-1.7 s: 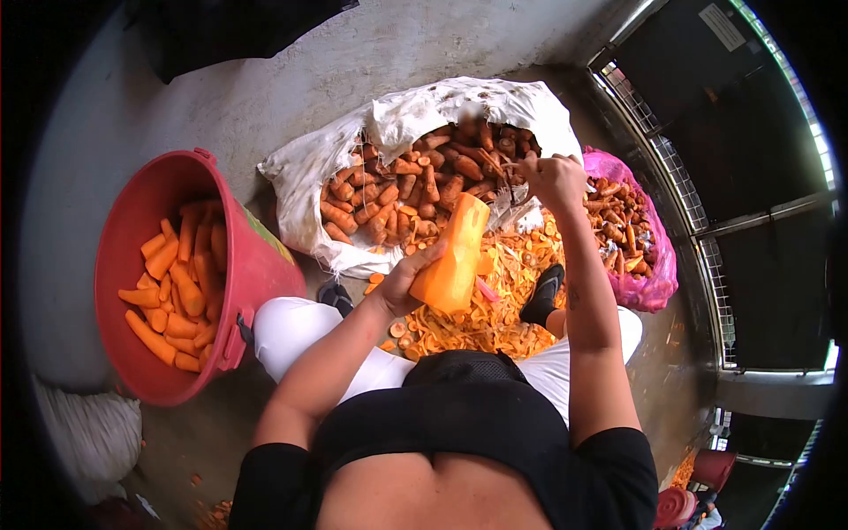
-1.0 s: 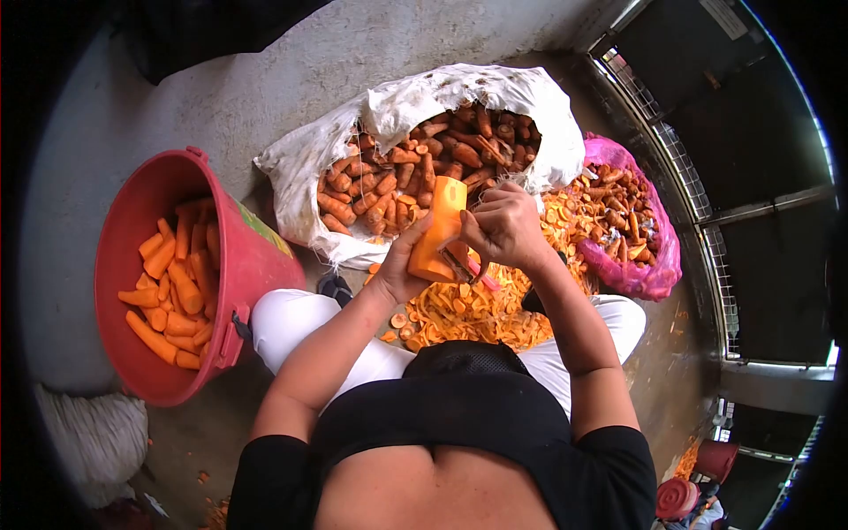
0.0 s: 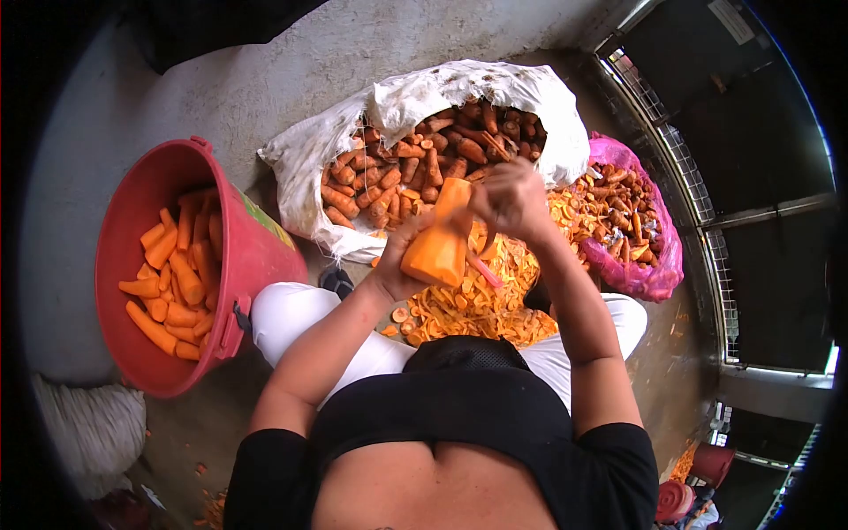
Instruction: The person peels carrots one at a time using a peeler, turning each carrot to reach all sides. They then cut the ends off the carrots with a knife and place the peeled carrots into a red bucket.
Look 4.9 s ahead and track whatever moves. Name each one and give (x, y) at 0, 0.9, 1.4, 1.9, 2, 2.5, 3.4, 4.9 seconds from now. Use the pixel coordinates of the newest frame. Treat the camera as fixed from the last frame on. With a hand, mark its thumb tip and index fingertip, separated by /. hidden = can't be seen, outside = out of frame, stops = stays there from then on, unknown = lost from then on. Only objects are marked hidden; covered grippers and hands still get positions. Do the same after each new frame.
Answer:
metal vegetable peeler: (466, 225) (454, 243) (508, 172) (457, 247) (487, 194) (469, 229) (483, 239) (490, 219)
left hand: (424, 213)/(461, 218) (415, 207)/(446, 208) (415, 213)/(451, 213) (417, 212)/(452, 214) (422, 221)/(455, 226) (415, 208)/(446, 212) (419, 209)/(453, 212) (424, 209)/(458, 216)
right hand: (478, 181)/(492, 203) (456, 204)/(471, 219) (523, 138)/(524, 163) (464, 200)/(478, 220) (492, 162)/(500, 187) (472, 192)/(480, 208) (486, 198)/(495, 220) (503, 188)/(496, 222)

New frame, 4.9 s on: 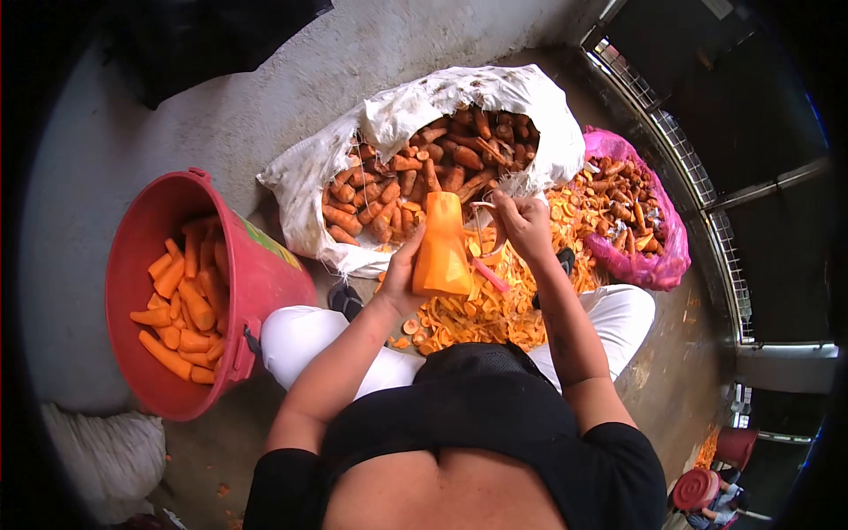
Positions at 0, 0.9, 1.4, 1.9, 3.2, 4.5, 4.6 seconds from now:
large peeled carrot: (441, 248) (431, 244) (440, 254) (442, 246) (449, 259) (434, 265) (439, 269)
metal vegetable peeler: (486, 225) (453, 271) (519, 134) (456, 259) (485, 212) (465, 228) (487, 176)
left hand: (420, 221)/(454, 225) (416, 222)/(452, 221) (425, 233)/(455, 230) (425, 225)/(457, 226) (424, 238)/(463, 246) (414, 228)/(452, 235) (420, 234)/(455, 242)
right hand: (496, 193)/(493, 228) (447, 231)/(477, 244) (529, 105)/(544, 131) (449, 219)/(480, 232) (492, 174)/(501, 199) (464, 187)/(483, 207) (492, 137)/(502, 159)

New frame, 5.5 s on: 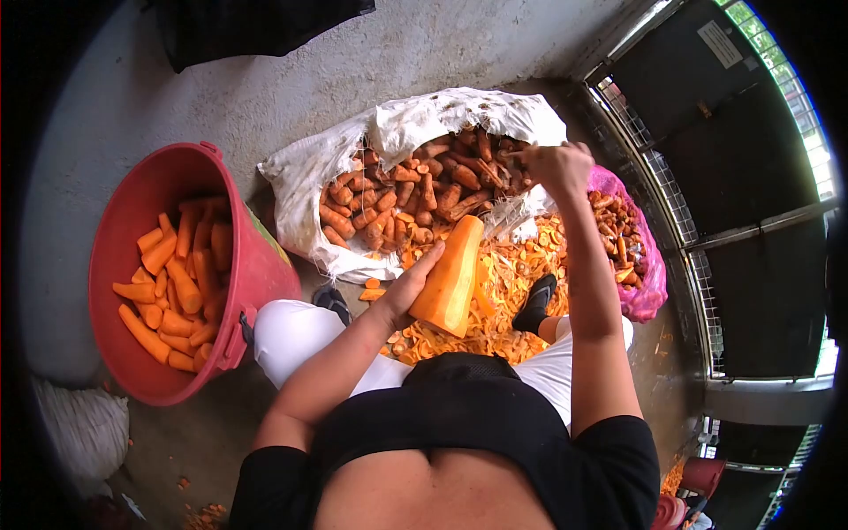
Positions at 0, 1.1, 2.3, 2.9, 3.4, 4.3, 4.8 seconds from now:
large peeled carrot: (450, 278) (443, 264) (437, 271) (445, 280) (435, 277) (353, 233) (157, 266)
metal vegetable peeler: (514, 170) (506, 204) (482, 250) (494, 178) (491, 193) (523, 283) (519, 294)
left hand: (438, 245)/(465, 255) (433, 230)/(463, 237) (425, 234)/(452, 245) (439, 244)/(460, 258) (438, 241)/(454, 247) (329, 221)/(379, 207) (355, 209)/(381, 180)
right hand: (533, 142)/(545, 167) (522, 176)/(514, 198) (481, 214)/(487, 229) (507, 155)/(512, 177) (508, 164)/(521, 187) (520, 289)/(525, 297) (517, 297)/(521, 302)

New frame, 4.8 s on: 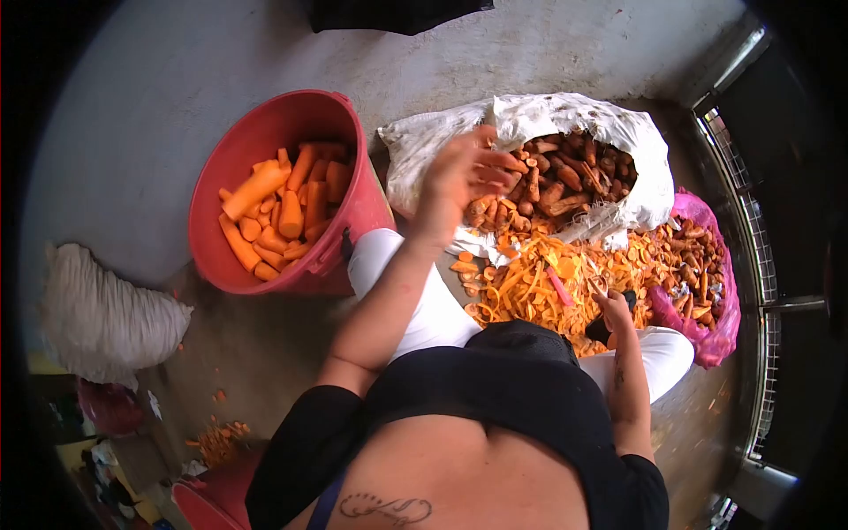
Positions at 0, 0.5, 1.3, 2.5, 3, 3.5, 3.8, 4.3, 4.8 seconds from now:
large unpeeled carrot: (443, 193) (443, 193) (443, 193) (443, 193) (443, 193) (437, 188) (447, 203) (511, 165) (502, 160)
metal vegetable peeler: (598, 290) hidden hidden (521, 214) (448, 195) (443, 196) (457, 198) (537, 166) (581, 237)
left hand: (470, 144)/(492, 133) (584, 276)/(579, 262) (580, 281)/(571, 273) (501, 211)/(491, 196) (481, 197)/(478, 186) (484, 193)/(477, 176) (482, 195)/(476, 181) (455, 108)/(461, 126) (510, 134)/(514, 150)
right hand: (594, 292)/(597, 299) (556, 265)/(561, 265) (535, 282)/(541, 280) (530, 216)/(534, 217) (449, 195)/(455, 193) (434, 198)/(455, 184) (448, 203)/(453, 196) (533, 171)/(513, 166) (576, 242)/(576, 241)

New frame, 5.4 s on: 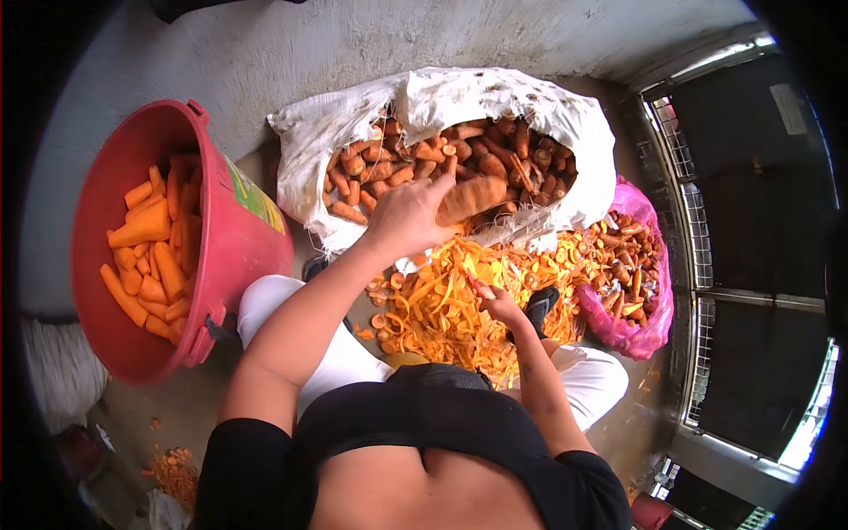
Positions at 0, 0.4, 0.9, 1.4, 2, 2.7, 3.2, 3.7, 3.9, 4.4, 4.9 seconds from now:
large unpeeled carrot: (458, 203) (436, 232) (422, 230) (409, 229) (426, 257) (425, 273) (409, 258) (404, 284) (407, 289) (417, 289) (359, 226)
metal vegetable peeler: (480, 289) (519, 298) (492, 313) (486, 306) (506, 301) (521, 308) (503, 296) (503, 302) (502, 302) (500, 303) (519, 307)
pink-handled knife: (476, 284) (513, 266) (479, 266) (472, 258) (489, 259) (516, 290) (502, 279) (502, 283) (501, 283) (500, 285) (474, 302)
left hand: (448, 230)/(446, 185) (412, 252)/(428, 210) (405, 251)/(409, 206) (395, 255)/(395, 208) (419, 283)/(419, 241) (433, 308)/(438, 268) (421, 281)/(416, 243) (424, 296)/(415, 267) (420, 291)/(416, 269) (426, 293)/(426, 268) (357, 196)/(367, 197)
right hand: (480, 298)/(480, 297) (512, 284)/(503, 292) (477, 299)/(482, 285) (471, 292)/(477, 277) (489, 293)/(496, 278) (514, 309)/(516, 320) (494, 296)/(500, 302) (496, 302)/(502, 303) (495, 302)/(501, 303) (493, 305)/(497, 309) (466, 316)/(487, 323)

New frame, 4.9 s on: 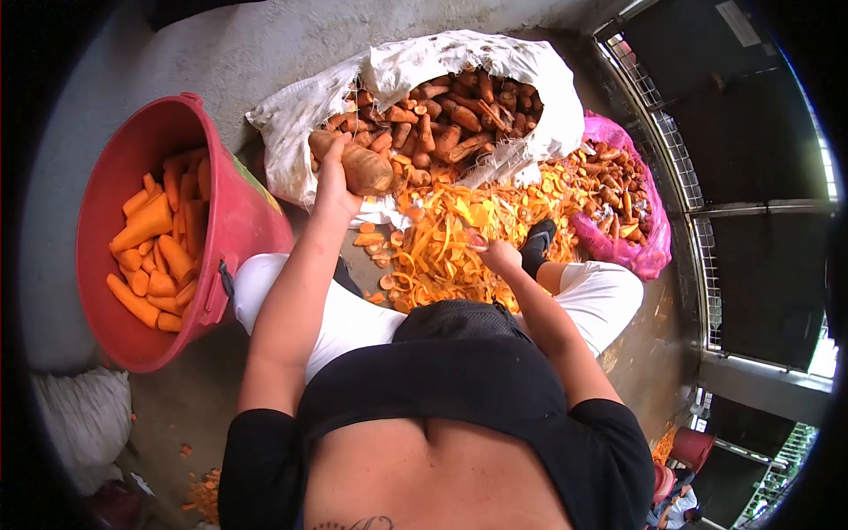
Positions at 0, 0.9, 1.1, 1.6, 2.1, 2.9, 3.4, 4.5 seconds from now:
large unpeeled carrot: (352, 163) (391, 156) (390, 167) (391, 202) (375, 202) (446, 185) (460, 177) (467, 192)
metal vegetable peeler: (516, 220) (556, 211) (593, 197) (602, 196) (590, 179) (490, 162) (488, 171) (483, 190)
pink-handled knife: (474, 240) (460, 227) (460, 227) (460, 227) (460, 227) (460, 227) (460, 227) hidden
left hand: (346, 133)/(355, 138) (372, 120)/(431, 128) (367, 130)/(429, 134) (391, 175)/(398, 182) (370, 171)/(386, 187) (446, 158)/(457, 179) (460, 150)/(472, 164) (468, 163)/(480, 175)
right hand: (469, 247)/(491, 253) (570, 194)/(558, 192) (600, 202)/(598, 182) (611, 207)/(602, 202) (602, 187)/(591, 186) (497, 141)/(506, 154) (492, 149)/(498, 160) (486, 164)/(494, 172)

